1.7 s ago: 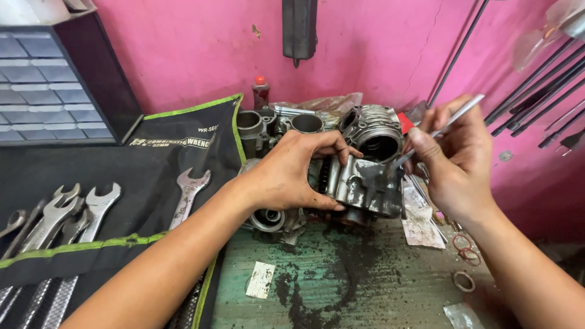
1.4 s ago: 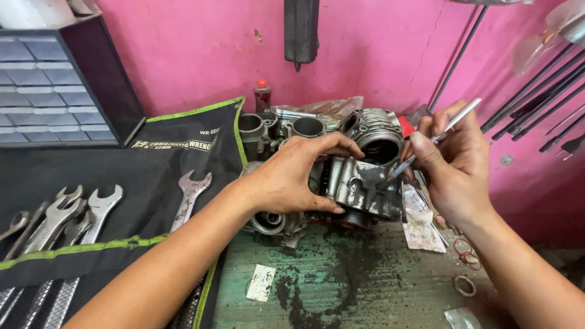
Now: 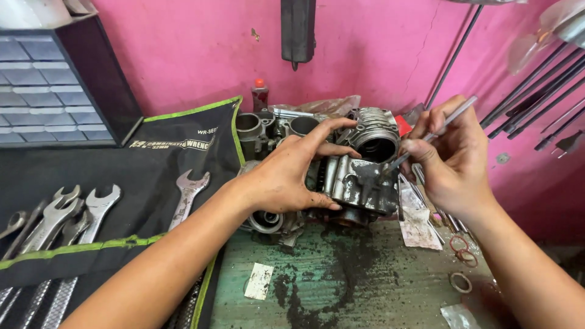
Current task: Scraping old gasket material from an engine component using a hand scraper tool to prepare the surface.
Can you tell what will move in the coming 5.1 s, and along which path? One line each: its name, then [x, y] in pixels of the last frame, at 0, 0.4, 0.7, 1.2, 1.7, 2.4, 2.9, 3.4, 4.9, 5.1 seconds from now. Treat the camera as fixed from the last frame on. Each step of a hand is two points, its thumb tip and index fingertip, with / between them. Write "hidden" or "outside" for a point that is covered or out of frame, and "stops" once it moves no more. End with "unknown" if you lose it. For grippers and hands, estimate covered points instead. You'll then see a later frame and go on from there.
thin silver-handled scraper tool: [430, 136] [431, 135] [435, 136] [440, 133] [441, 128] [437, 128] [417, 136] [422, 134] [406, 143] [420, 138]
right hand: [405, 137]/[436, 132] [410, 140]/[435, 135] [413, 137]/[442, 133] [418, 128]/[450, 130] [424, 123]/[448, 119] [423, 120]/[448, 122] [400, 134]/[420, 129] [405, 127]/[432, 130] [380, 147]/[402, 143] [395, 135]/[419, 137]

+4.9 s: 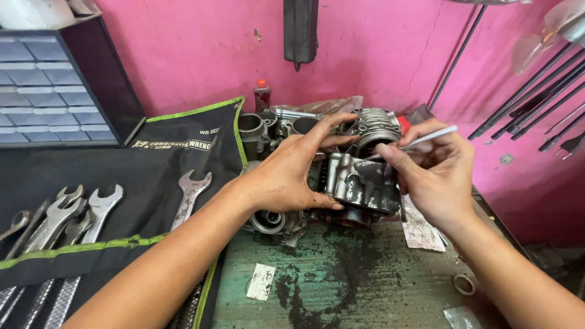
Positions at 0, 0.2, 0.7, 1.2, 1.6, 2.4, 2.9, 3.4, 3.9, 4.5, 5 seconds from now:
thin silver-handled scraper tool: [409, 144] [422, 139] [410, 140] [431, 134] [440, 131] [435, 136] [419, 141] [420, 135] [413, 138] [425, 138] [430, 133]
right hand: [383, 148]/[404, 145] [397, 136]/[422, 138] [389, 140]/[414, 133] [412, 127]/[438, 129] [428, 119]/[453, 129] [425, 128]/[439, 132] [404, 137]/[422, 136] [405, 134]/[423, 129] [395, 140]/[411, 133] [406, 137]/[424, 137] [413, 129]/[433, 130]

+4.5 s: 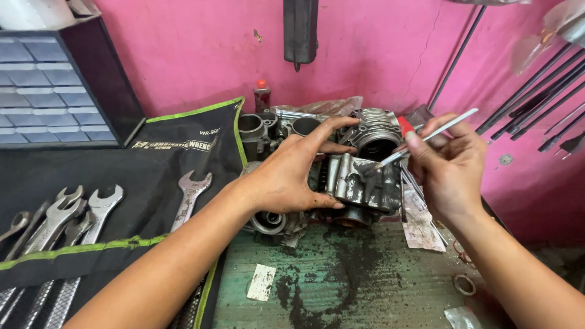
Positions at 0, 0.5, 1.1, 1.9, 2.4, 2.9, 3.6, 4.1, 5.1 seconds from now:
thin silver-handled scraper tool: [425, 139] [430, 134] [424, 139] [416, 138] [413, 142] [421, 137] stops
right hand: [406, 137]/[425, 137] [413, 130]/[433, 130] [407, 136]/[426, 135] [395, 138]/[418, 138] [393, 143]/[413, 139] [404, 134]/[424, 135] [401, 141]/[421, 138] [406, 137]/[422, 136] [397, 142]/[421, 142]

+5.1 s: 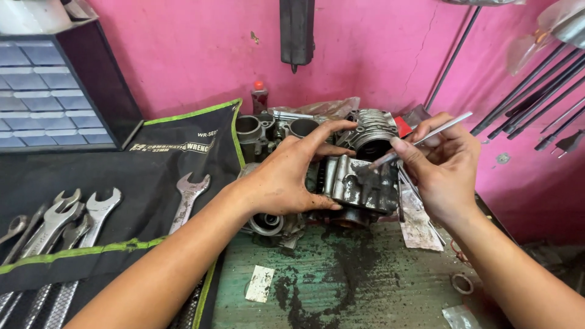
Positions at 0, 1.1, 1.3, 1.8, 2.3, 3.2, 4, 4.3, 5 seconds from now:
thin silver-handled scraper tool: [420, 141] [414, 141] [409, 145] [414, 139] [416, 144] [439, 148] [457, 158] [459, 152] [444, 155]
left hand: [339, 213]/[356, 126] [339, 212]/[356, 125] [337, 213]/[355, 124] [338, 212]/[356, 125] [339, 213]/[356, 126] [338, 215]/[355, 126] [339, 215]/[357, 132] [338, 216]/[359, 132] [342, 214]/[366, 150]
right hand: [393, 142]/[418, 142] [390, 142]/[410, 138] [387, 146]/[407, 145] [393, 141]/[415, 139] [387, 146]/[406, 146] [415, 149]/[438, 154] [441, 155]/[455, 152] [443, 149]/[462, 145] [425, 152]/[442, 147]

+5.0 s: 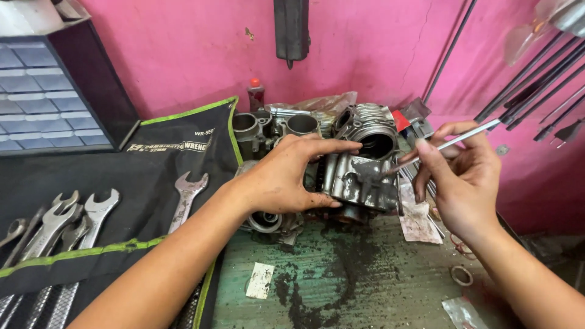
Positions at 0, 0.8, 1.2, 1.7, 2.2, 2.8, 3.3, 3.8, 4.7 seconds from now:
left hand: [339, 210]/[362, 145] [337, 209]/[354, 155] [337, 211]/[356, 154] [338, 217]/[357, 151] [338, 216]/[357, 151] [337, 217]/[357, 151] [338, 215]/[356, 152] [338, 217]/[357, 151] [336, 218]/[359, 140]
right hand: [422, 145]/[439, 140] [414, 150]/[434, 149] [414, 150]/[432, 144] [429, 150]/[446, 152] [428, 149]/[447, 154] [417, 162]/[438, 163] [409, 159]/[425, 158] [415, 153]/[432, 159] [414, 153]/[436, 156]

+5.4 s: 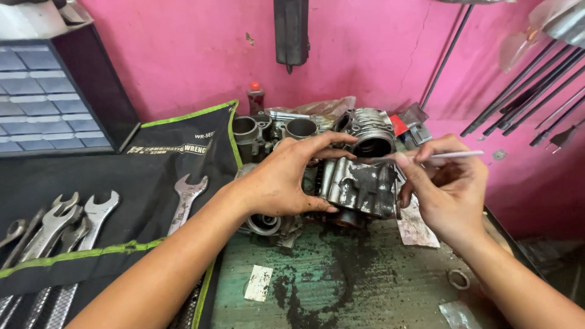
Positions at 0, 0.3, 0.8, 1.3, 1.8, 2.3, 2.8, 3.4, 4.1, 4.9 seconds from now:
thin silver-handled scraper tool: [422, 157] [423, 156] [427, 157] [420, 155] [410, 158] [412, 161] [427, 154] [431, 154] [437, 151] [432, 148]
left hand: [335, 217]/[356, 140] [335, 217]/[356, 138] [334, 219]/[356, 135] [336, 219]/[356, 133] [335, 217]/[354, 127] stops
right hand: [400, 159]/[419, 162] [400, 160]/[417, 161] [405, 161]/[425, 160] [405, 155]/[416, 159] [394, 162]/[399, 161] [394, 166]/[402, 166] [409, 155]/[421, 158] [409, 154]/[419, 158] [420, 157]/[435, 157] [412, 150]/[431, 151]

